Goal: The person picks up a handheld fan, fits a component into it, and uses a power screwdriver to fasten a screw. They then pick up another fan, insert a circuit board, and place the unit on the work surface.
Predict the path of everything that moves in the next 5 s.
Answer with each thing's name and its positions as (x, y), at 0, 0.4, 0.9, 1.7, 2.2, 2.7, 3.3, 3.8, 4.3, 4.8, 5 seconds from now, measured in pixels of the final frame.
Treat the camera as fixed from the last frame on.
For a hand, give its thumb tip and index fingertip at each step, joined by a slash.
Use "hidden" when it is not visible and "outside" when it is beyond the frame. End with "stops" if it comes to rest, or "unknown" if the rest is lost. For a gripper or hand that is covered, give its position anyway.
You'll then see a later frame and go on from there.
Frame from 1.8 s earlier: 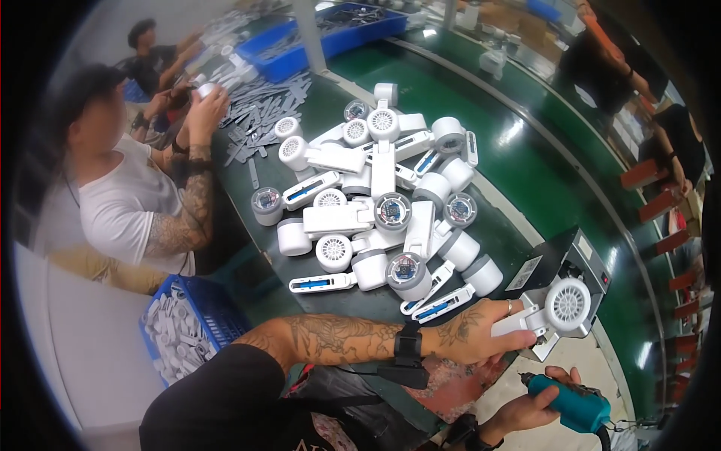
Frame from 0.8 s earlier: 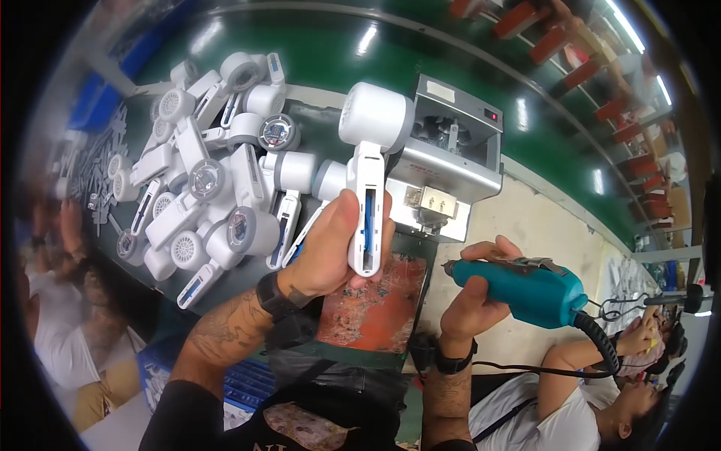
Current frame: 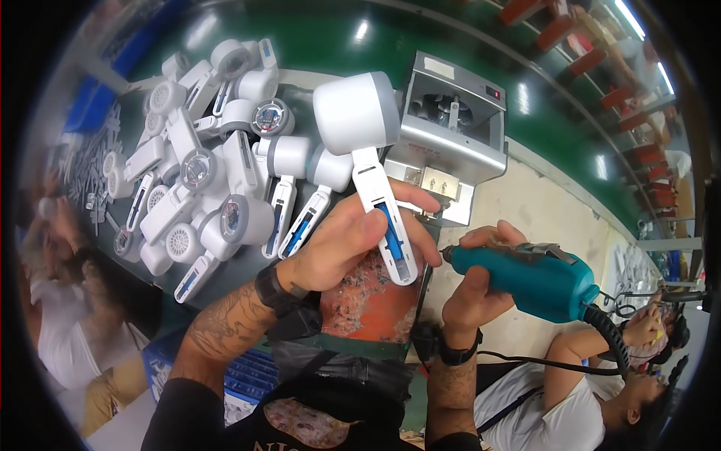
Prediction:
white handheld fan: (365, 161) (372, 159) (377, 155) (399, 217) (383, 199) (405, 211) (409, 197) (410, 196) (413, 200) (369, 209) (361, 215)
teal power screwdriver: (525, 278) (525, 280) (534, 284) (501, 271) (507, 270) (509, 269) (527, 279) (527, 279) (525, 281) (494, 264) (493, 261)
left hand: (376, 210)/(432, 204) (390, 220)/(417, 216) (392, 221)/(405, 216) (383, 243)/(397, 225) (392, 242)/(380, 184) (395, 246)/(411, 223) (405, 229)/(416, 215) (402, 231)/(419, 211) (402, 238)/(418, 218) (382, 252)/(388, 220) (378, 256)/(383, 217)
right hand: (476, 273)/(506, 220) (476, 277)/(504, 218) (462, 268)/(498, 223) (452, 264)/(490, 222) (458, 261)/(496, 223) (460, 260)/(497, 223) (485, 268)/(509, 226) (483, 270)/(510, 225) (479, 270)/(504, 228) (452, 255)/(486, 226) (454, 253)/(469, 239)

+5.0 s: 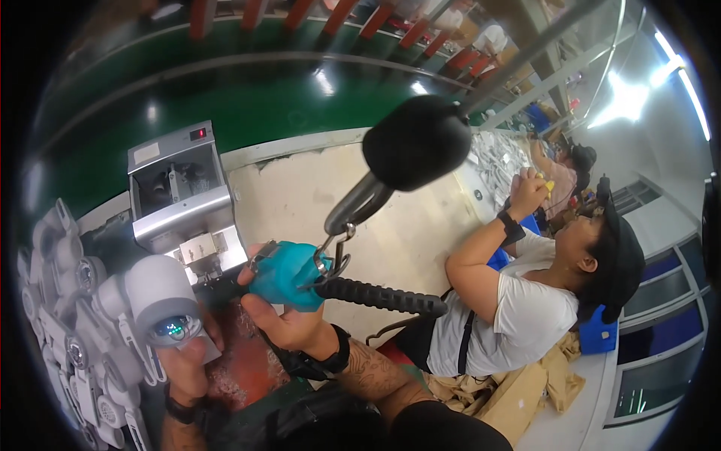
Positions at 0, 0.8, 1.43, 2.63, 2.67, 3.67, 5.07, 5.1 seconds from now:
white handheld fan: (170, 316) (173, 322) (180, 331) (177, 330) (177, 330) hidden (179, 332) (176, 329)
teal power screwdriver: (286, 276) (339, 284) (361, 287) (350, 286) (351, 286) (350, 293) stops
right hand: (246, 296)/(251, 276) (275, 294)/(289, 236) (345, 312)/(336, 250) (318, 308)/(325, 241) (318, 308)/(325, 241) (314, 305)/(319, 250) (307, 312)/(313, 254) (308, 311)/(315, 253)

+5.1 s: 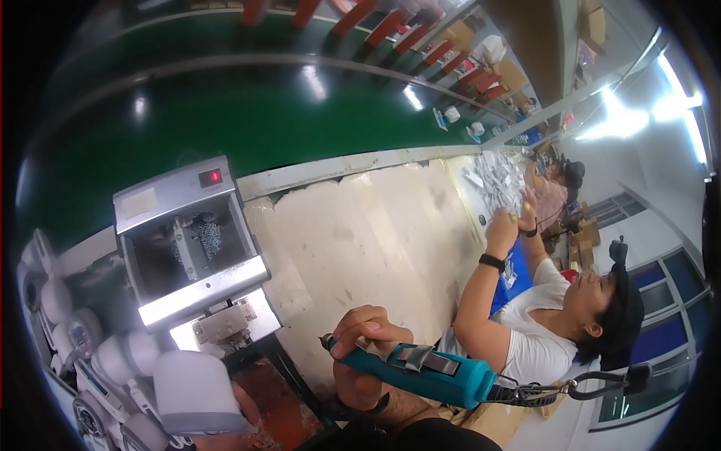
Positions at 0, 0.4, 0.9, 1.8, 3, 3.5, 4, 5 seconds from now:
white handheld fan: (199, 398) (216, 408) (224, 406) (218, 386) hidden (218, 383) (220, 380) (220, 357)
teal power screwdriver: (411, 369) (412, 364) (407, 362) (373, 351) (363, 361) (361, 361) (356, 360) (369, 356)
left hand: (230, 418)/(223, 381) (233, 414)/(233, 387) (241, 443)/(238, 391) (225, 421)/(247, 383) unknown
right hand: (366, 386)/(368, 327) (367, 383)/(361, 317) (361, 383)/(361, 318) (326, 380)/(330, 304) (320, 391)/(316, 320) (319, 388)/(318, 318) (315, 388)/(315, 320) (326, 387)/(330, 316)

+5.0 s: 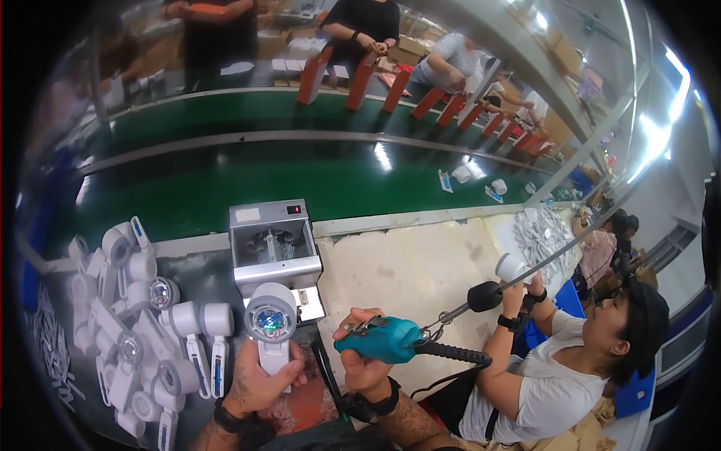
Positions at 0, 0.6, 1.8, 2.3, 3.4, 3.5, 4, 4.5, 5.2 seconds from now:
white handheld fan: (272, 329) (262, 322) (293, 344) (274, 344) (260, 334) (258, 328) (172, 329) (46, 312) hidden
teal power screwdriver: (380, 339) (391, 326) (388, 341) (381, 339) (354, 327) (349, 325) (345, 316) (339, 317) (338, 318)
left hand: (298, 364)/(287, 339) (290, 351)/(269, 321) (299, 368)/(287, 337) (297, 369)/(285, 338) (272, 359)/(278, 340) (269, 353)/(274, 332) (181, 355)/(181, 328) (49, 329)/(39, 316) (63, 339)/(53, 328)
right hand: (342, 354)/(356, 307) (365, 345)/(392, 295) (349, 355)/(361, 305) (344, 352)/(357, 304) (326, 339)/(347, 303) (325, 338)/(343, 304) (326, 330)/(343, 303) (328, 331)/(347, 298) (329, 330)/(347, 297)

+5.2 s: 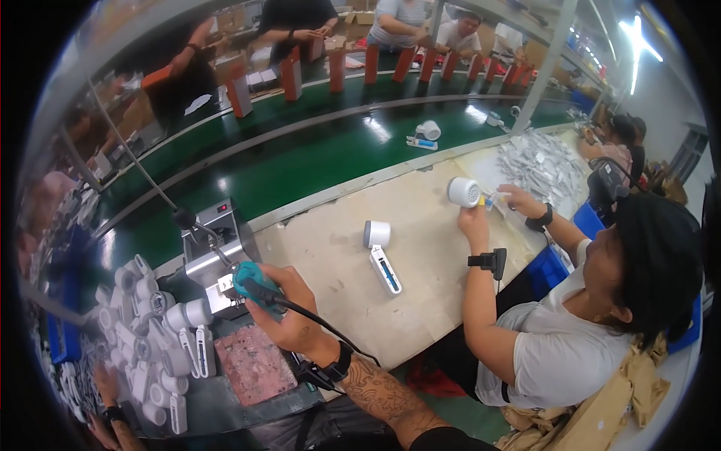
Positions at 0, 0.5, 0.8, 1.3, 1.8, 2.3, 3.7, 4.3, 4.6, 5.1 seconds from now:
teal power screwdriver: (258, 288) (258, 291) (259, 294) (262, 293) (262, 294) (264, 296) (271, 286) (286, 283) (283, 285) (279, 289)
left hand: (109, 367)/(99, 361) (107, 366)/(100, 363) (103, 343)/(98, 337) (179, 287)/(177, 275) (199, 274)/(194, 272) (200, 267)/(194, 260) (194, 274)/(194, 267) stops
right hand: (255, 300)/(260, 268) (255, 303)/(258, 270) (255, 305)/(260, 271) (255, 302)/(262, 269) (255, 305)/(261, 271) (254, 308)/(260, 272) (256, 300)/(261, 276) (269, 295)/(269, 275) stops

